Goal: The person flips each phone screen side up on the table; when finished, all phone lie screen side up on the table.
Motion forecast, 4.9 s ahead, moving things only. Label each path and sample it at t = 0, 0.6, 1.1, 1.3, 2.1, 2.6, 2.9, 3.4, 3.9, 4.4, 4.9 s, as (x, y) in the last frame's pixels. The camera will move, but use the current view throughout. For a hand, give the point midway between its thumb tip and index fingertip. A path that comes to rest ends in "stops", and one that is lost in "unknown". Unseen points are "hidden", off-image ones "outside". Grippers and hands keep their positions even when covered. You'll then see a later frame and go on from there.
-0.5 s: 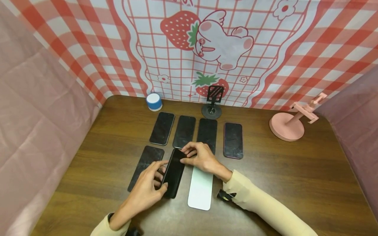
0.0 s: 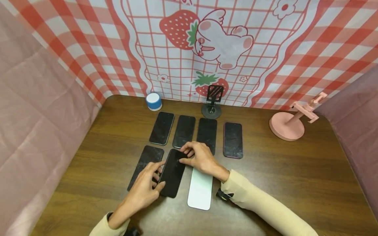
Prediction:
left hand: (165, 172) (169, 180) (171, 181) (171, 182) (173, 179) (189, 183) (200, 188) (209, 195) stops
right hand: (180, 156) (180, 157) (180, 157) (180, 157) (183, 155) (196, 156) (204, 157) (210, 159) (208, 162) (207, 163) (208, 165)

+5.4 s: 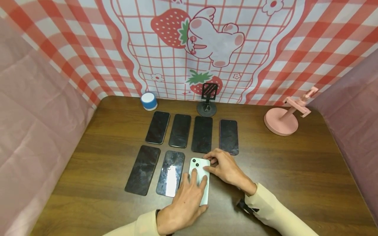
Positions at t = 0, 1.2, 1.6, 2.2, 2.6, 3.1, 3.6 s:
left hand: (207, 191) (205, 187) (203, 185) (202, 184) (201, 182) (196, 179) (193, 179)

